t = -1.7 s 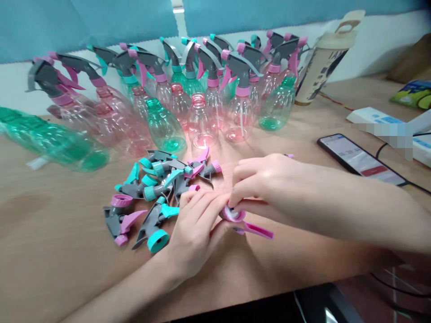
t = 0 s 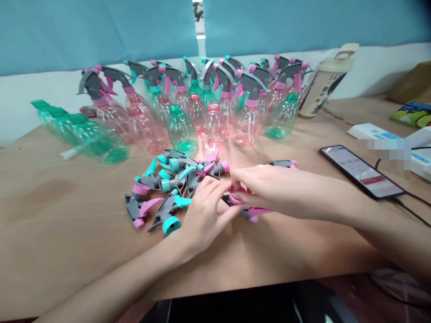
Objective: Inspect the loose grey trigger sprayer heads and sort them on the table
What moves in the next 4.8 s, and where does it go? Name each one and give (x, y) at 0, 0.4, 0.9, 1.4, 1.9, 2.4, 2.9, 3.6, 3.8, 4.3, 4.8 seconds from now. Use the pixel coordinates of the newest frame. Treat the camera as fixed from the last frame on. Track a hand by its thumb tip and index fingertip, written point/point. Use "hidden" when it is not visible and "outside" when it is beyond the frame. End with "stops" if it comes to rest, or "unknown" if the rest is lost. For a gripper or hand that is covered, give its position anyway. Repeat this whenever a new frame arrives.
grey sprayer head with pink trigger: (238, 203) (239, 201) (193, 184) (148, 186) (169, 190) stops
grey sprayer head with pink trigger: (282, 165) (282, 165) (282, 165) (282, 173) (284, 176) (264, 213) (242, 216) (233, 210) (230, 210) (222, 208) (207, 199)
left hand: (241, 203)/(239, 192) (238, 202)/(240, 188) (189, 196)/(186, 180) (140, 187)/(129, 179) (163, 192)/(156, 173) (252, 224)/(250, 190) (237, 207)/(239, 190) (234, 206)/(234, 190) (231, 205)/(229, 193) (230, 203)/(226, 193) (221, 198)/(214, 185)
right hand: (241, 197)/(249, 202) (249, 194)/(247, 186) (274, 185)/(271, 176) (278, 191)/(268, 162) (276, 186)/(267, 166) (258, 211)/(238, 193) (241, 219)/(223, 199) (243, 212)/(239, 207) (241, 214)/(235, 206) (233, 251)/(236, 227) (227, 237)/(221, 227)

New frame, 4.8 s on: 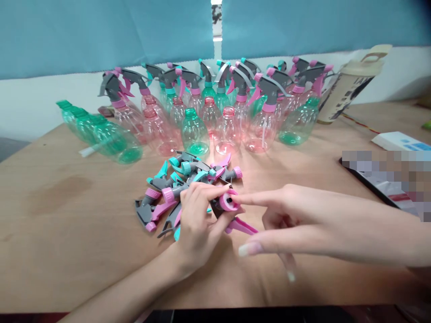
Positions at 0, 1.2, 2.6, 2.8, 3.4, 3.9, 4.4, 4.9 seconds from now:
grey sprayer head with pink trigger: (228, 211) (234, 216) (242, 224) stops
left hand: (236, 206)/(230, 193) (241, 212)/(238, 196) (243, 216)/(246, 210) (237, 213)/(247, 206) (247, 219)/(245, 208) (247, 219)/(249, 202) (249, 219)/(248, 205) (249, 220)/(245, 210)
right hand: (249, 255)/(240, 240) (242, 216)/(235, 213) (253, 226)/(237, 220) (246, 228)/(234, 217) (240, 217)/(236, 225) (253, 214)/(256, 203) (253, 207)/(249, 209) (244, 209)/(237, 215)

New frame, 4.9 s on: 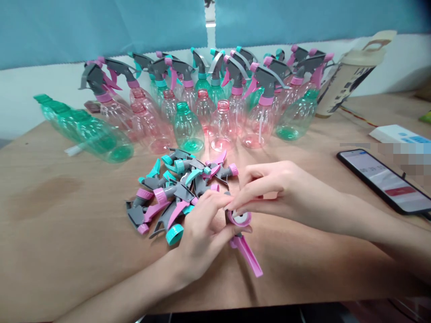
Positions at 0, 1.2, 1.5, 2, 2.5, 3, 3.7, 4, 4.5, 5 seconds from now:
left hand: (244, 222)/(241, 212) (247, 224)/(242, 207) (242, 220)/(240, 206) (240, 216)/(241, 207) (244, 227)/(245, 217) (249, 225)/(245, 227) (246, 221)/(247, 213) (249, 225)/(250, 221) (251, 227)/(250, 205) (258, 234)/(250, 208)
right hand: (239, 212)/(231, 218) (257, 210)/(244, 209) unknown

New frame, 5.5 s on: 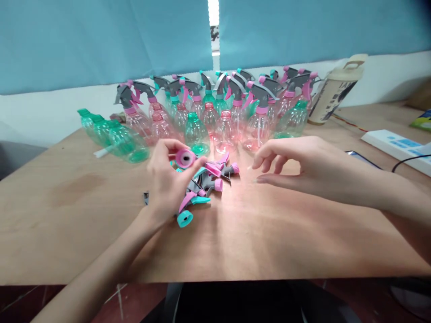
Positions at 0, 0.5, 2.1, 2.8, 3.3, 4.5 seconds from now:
grey sprayer head with pink trigger: (191, 165) (187, 185) (222, 197) (222, 197) (222, 197) (198, 202)
left hand: (204, 159)/(187, 151) (192, 181)/(190, 172) (253, 216)/(262, 212) (233, 223)/(248, 214) (184, 211)/(182, 197) unknown
right hand: (259, 180)/(258, 174) (284, 191)/(283, 180) (363, 197)/(389, 183) (358, 194)/(380, 180) (276, 207)/(271, 197) (189, 216)/(195, 173)

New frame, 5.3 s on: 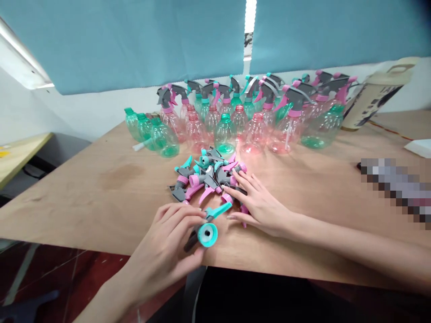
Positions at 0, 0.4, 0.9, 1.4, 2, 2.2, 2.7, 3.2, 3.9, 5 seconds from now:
grey sprayer head with pink trigger: (236, 199) (231, 190) stops
grey sprayer head with teal trigger: (205, 228) (215, 194) (263, 192) (259, 192) (262, 195) (264, 197) (268, 200) (269, 202) (263, 196) (267, 197)
left hand: (200, 238)/(207, 227) (218, 194)/(211, 180) (270, 194)/(277, 187) (268, 195)/(274, 185) (271, 199)/(277, 185) (276, 202)/(280, 186) (280, 204)/(287, 191) (282, 207)/(283, 197) (273, 202)/(275, 189) (272, 201)/(282, 189)
right hand: (229, 218)/(223, 188) (224, 212)/(218, 184) (293, 172)/(290, 173) (282, 196)/(273, 191) (281, 205)/(271, 192) (280, 205)/(274, 195) (282, 207)/(280, 199) (281, 209)/(281, 210) (280, 197)/(277, 196) (289, 196)/(288, 196)

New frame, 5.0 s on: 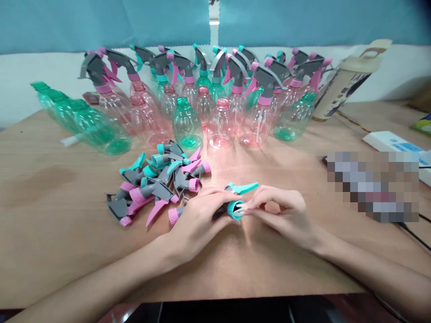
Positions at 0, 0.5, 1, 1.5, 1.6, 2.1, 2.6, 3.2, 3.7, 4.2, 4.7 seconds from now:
grey sprayer head with teal trigger: (231, 205) (232, 205) (233, 205) (232, 205) (232, 206) (231, 206) (233, 206) (233, 207) (229, 204) (242, 217) (278, 191)
left hand: (233, 215)/(244, 201) (233, 217)/(244, 201) (237, 217)/(245, 200) (234, 217)/(246, 199) (235, 217)/(246, 200) (237, 217)/(245, 205) (239, 219)/(245, 201) (240, 218)/(244, 205) (236, 212)/(237, 193) (247, 220)/(241, 192) (206, 218)/(218, 211)
right hand: (249, 212)/(248, 213) (252, 216)/(252, 211) (252, 217)/(247, 206) (248, 214)/(244, 201) (247, 213)/(244, 202) (244, 213)/(243, 204) (246, 215)/(245, 205) (246, 214)/(240, 203) (248, 226)/(261, 193) (234, 225)/(232, 205) (267, 199)/(258, 185)

